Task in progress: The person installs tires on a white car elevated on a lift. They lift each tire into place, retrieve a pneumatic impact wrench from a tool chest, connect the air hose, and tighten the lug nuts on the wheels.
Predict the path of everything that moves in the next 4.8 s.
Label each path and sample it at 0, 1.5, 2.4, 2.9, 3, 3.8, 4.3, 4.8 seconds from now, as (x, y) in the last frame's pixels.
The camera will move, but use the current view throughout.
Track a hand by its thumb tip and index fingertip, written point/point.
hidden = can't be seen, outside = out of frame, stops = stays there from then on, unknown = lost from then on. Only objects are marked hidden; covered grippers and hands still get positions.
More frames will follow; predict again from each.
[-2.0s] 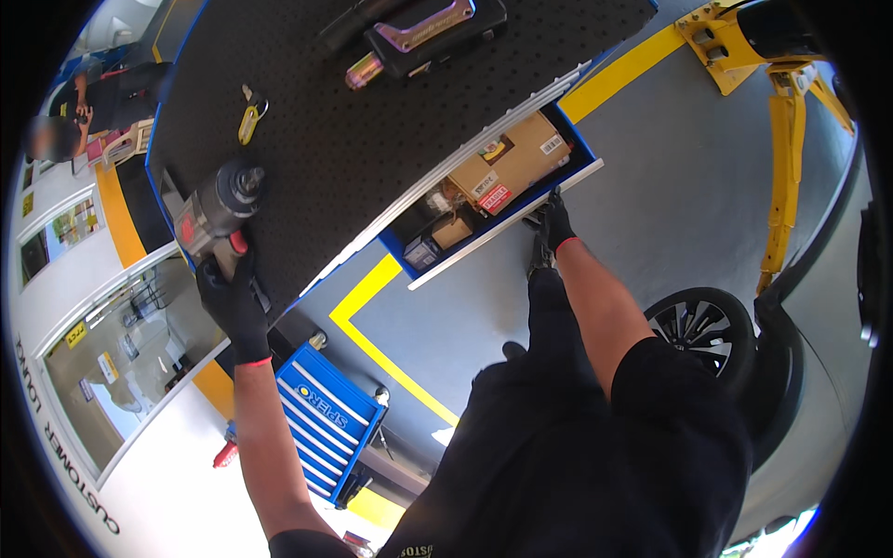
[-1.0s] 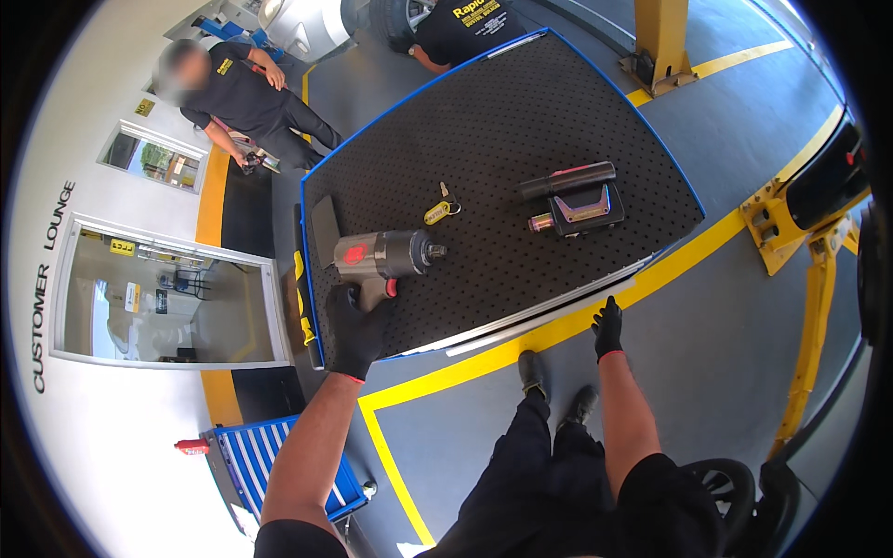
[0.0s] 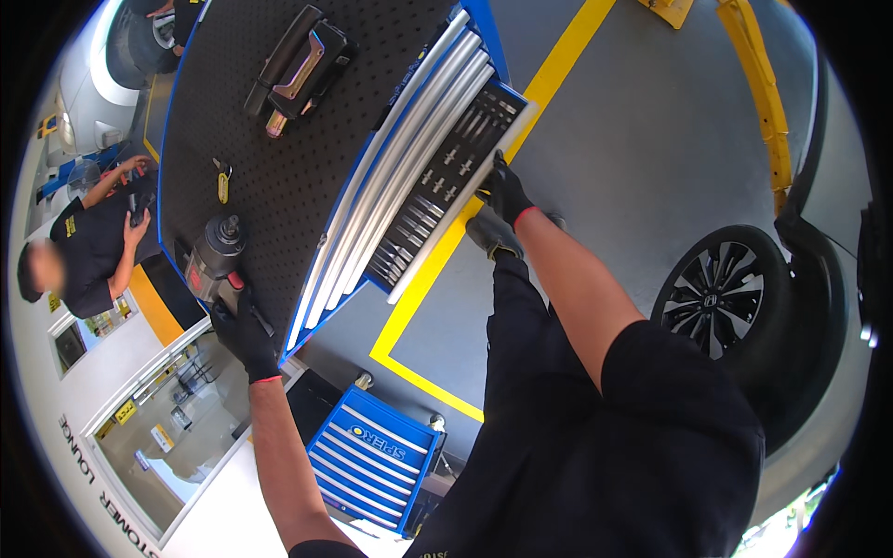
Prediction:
grey pneumatic impact wrench: (216, 262) (229, 248) (222, 248) (223, 254) (224, 251) (221, 251) stops
blue drawer with socket set: (446, 188) (472, 208) (440, 185) hidden hidden hidden (426, 212) (441, 184)
blue drawer with hammer and pliers: hidden hidden hidden (420, 195) (427, 198) (466, 223) (415, 201) hidden
left hand: (242, 285)/(228, 295) (263, 271)/(239, 279) (251, 273)/(233, 280) (256, 277)/(244, 290) (254, 276)/(242, 285) (250, 272)/(239, 279) (246, 286)/(235, 292) (237, 281)/(228, 283)
right hand: (496, 149)/(477, 162) (533, 231)/(527, 189) (472, 167)/(479, 161) (453, 121)/(446, 137) (472, 133)/(463, 145) (554, 201)/(548, 204) (500, 175)/(492, 188) (465, 150)/(444, 157)

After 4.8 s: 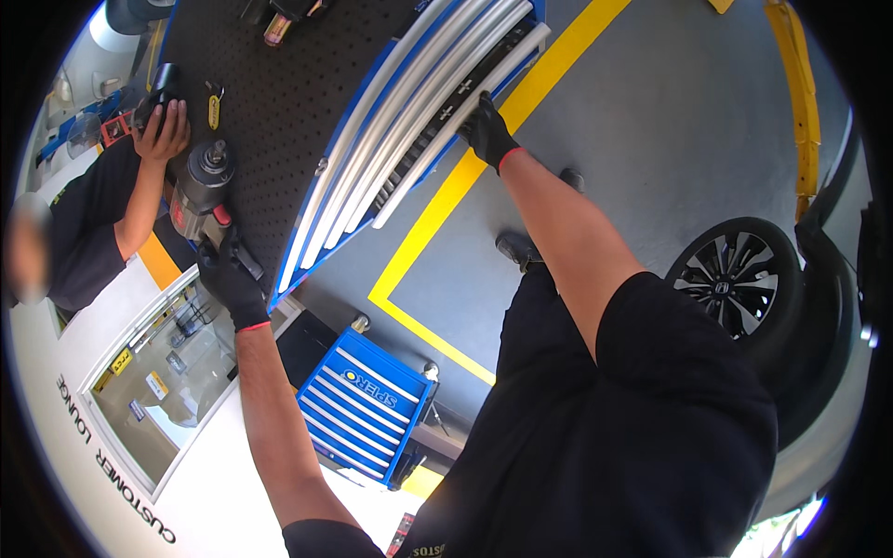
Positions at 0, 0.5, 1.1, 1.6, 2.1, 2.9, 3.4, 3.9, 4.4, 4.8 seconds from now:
grey pneumatic impact wrench: (202, 195) (208, 200) (226, 204) (226, 212) (219, 185) (214, 188) (191, 208) stops
blue drawer with socket set: (453, 123) (496, 171) (410, 224) (410, 224) (410, 224) (410, 224) hidden hidden hidden hidden
small clear plastic packet: (434, 172) (434, 172) (422, 210) (363, 301) (363, 301) (363, 301) hidden hidden hidden hidden
chrome deep socket: hidden (442, 154) (442, 154) (442, 154) hidden hidden (337, 192) (183, 122) (217, 99) (217, 99)
left hand: (225, 225)/(217, 229) (241, 226)/(230, 231) (238, 203)/(222, 209) (231, 202)/(216, 208) (256, 213)/(231, 222) (242, 211)/(233, 215) (214, 286)/(137, 269) (170, 321)/(144, 265) (157, 500)/(99, 346) (210, 416)/(118, 304)
right hand: (481, 89)/(458, 96) (585, 182)/(589, 175) (469, 168)/(467, 149) (453, 134)/(446, 126) (459, 160)/(464, 146) (555, 174)/(554, 155) (352, 163)/(335, 115) (238, 135)/(186, 116) (185, 465)/(129, 445) (234, 343)/(200, 364)

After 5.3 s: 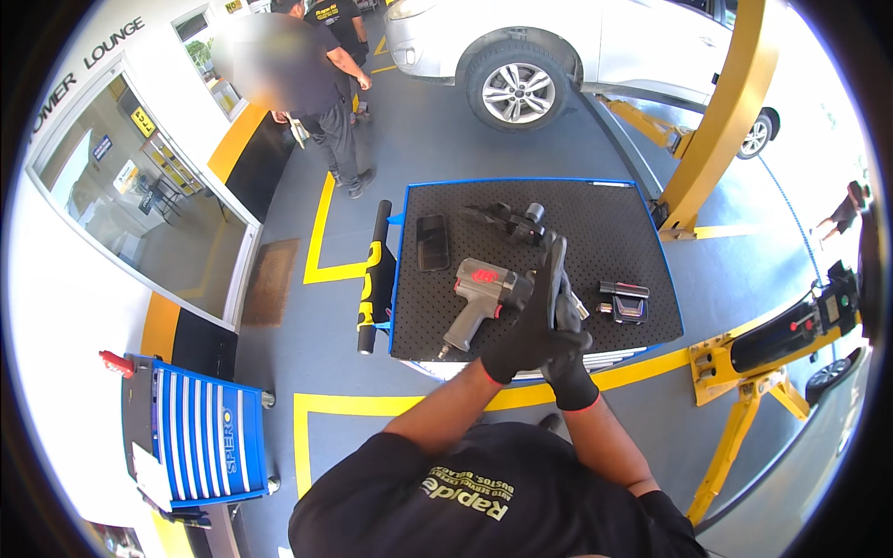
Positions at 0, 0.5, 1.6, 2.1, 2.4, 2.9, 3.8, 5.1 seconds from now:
blue drawer with socket set: hidden hidden hidden hidden hidden hidden (513, 368) (520, 432)
chrome deep socket: (578, 306) (578, 306) (561, 287) (589, 302) (583, 318) (575, 472) hidden (519, 400)
left hand: (588, 350)/(559, 247) (504, 283)/(496, 235) (480, 322)/(450, 300) (490, 327)/(475, 313) (487, 326)/(474, 306) (529, 301)/(532, 278) (465, 366)/(465, 373) (474, 478)/(485, 479)
right hand: (541, 311)/(558, 265) (611, 399)/(607, 389) (562, 294)/(564, 276) (608, 293)/(603, 286) (585, 319)/(589, 313) (598, 465)/(582, 456) (526, 533)/(525, 530) (516, 405)/(520, 390)

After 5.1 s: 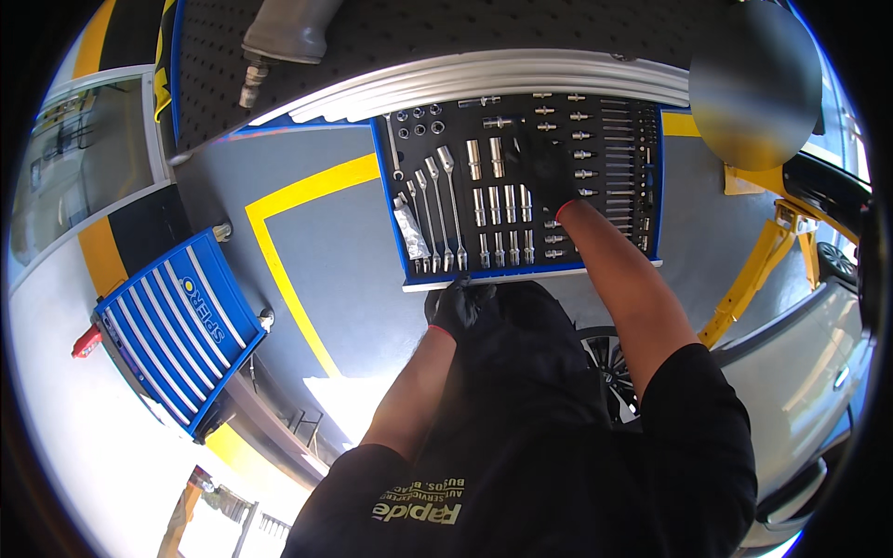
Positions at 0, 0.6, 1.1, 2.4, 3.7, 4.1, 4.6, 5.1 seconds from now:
grey pneumatic impact wrench: (290, 25) (290, 25) (290, 25) hidden (673, 251) (690, 239) (758, 226) (809, 127)
blue drawer with socket set: (520, 188) (530, 211) (524, 147) hidden hidden hidden hidden hidden
left hand: (463, 272)/(479, 270) (474, 274)/(485, 273) (464, 202)/(481, 212) unknown
right hand: (514, 155)/(517, 130) (484, 161)/(489, 126) (509, 189)/(535, 156) unknown

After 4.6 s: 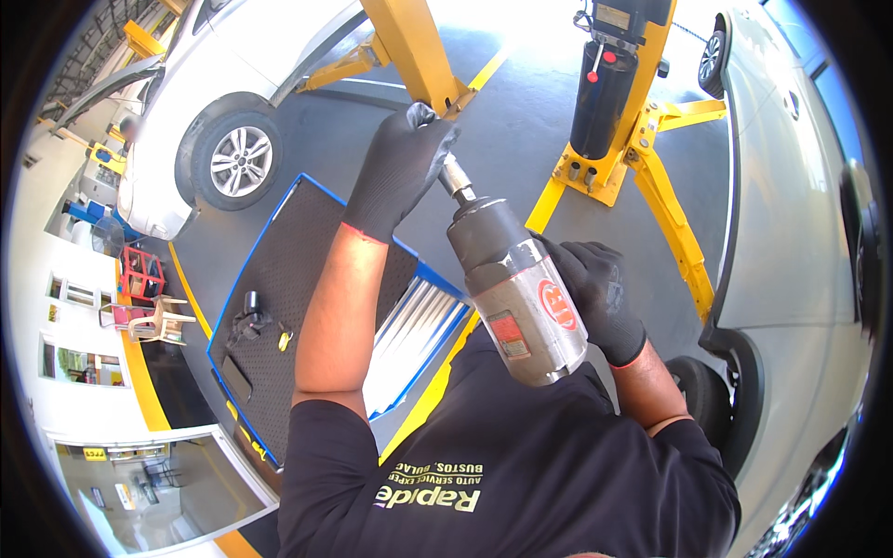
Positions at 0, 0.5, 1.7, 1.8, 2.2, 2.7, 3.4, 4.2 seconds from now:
grey pneumatic impact wrench: (519, 293) (489, 101) outside outside outside outside outside outside
chrome deep socket: (452, 173) (443, 45) outside outside outside outside outside hidden
left hand: (455, 125)/(447, 139) (441, 23)/(434, 32) outside outside outside unknown
right hand: (538, 286)/(530, 233) (509, 73)/(491, 51) outside outside outside outside outside outside

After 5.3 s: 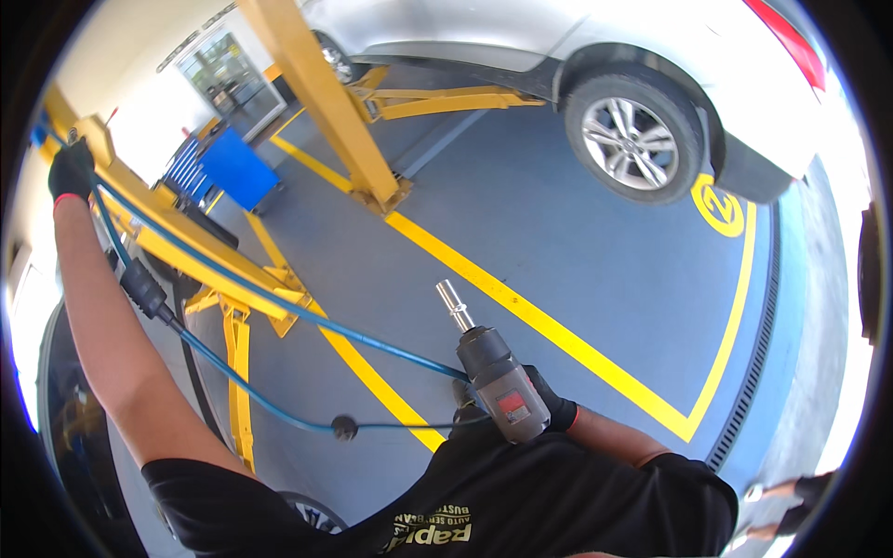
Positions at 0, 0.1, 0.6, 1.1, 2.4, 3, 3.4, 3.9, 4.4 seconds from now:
grey pneumatic impact wrench: (502, 386) (518, 386) (581, 346) (429, 267) (596, 382) (619, 376) (595, 380) (567, 383) (524, 378)
chrome deep socket: (453, 303) (478, 300) (561, 236) (356, 198) (601, 328) (625, 330) (585, 338) (545, 352) (503, 346)
blue air hose with coupler: (300, 314) (330, 275) (374, 382) (382, 289) (411, 309) (403, 369) (353, 422) (410, 433) (357, 416)
left hand: (85, 131)/(92, 132) (98, 116)/(108, 116) (272, 343)/(261, 346) (541, 385)/(531, 374) (165, 154)/(152, 167) (255, 305)/(245, 302) (372, 430)/(369, 436) (456, 462)/(458, 468) (447, 451)/(443, 453)
right hand: (492, 405)/(481, 379) (507, 408)/(499, 380) (566, 350)/(565, 327) (416, 318)/(405, 293) (590, 399)/(603, 373) (607, 395)/(620, 374) (588, 402)/(595, 379) (569, 404)/(570, 382) (530, 395)/(530, 379)

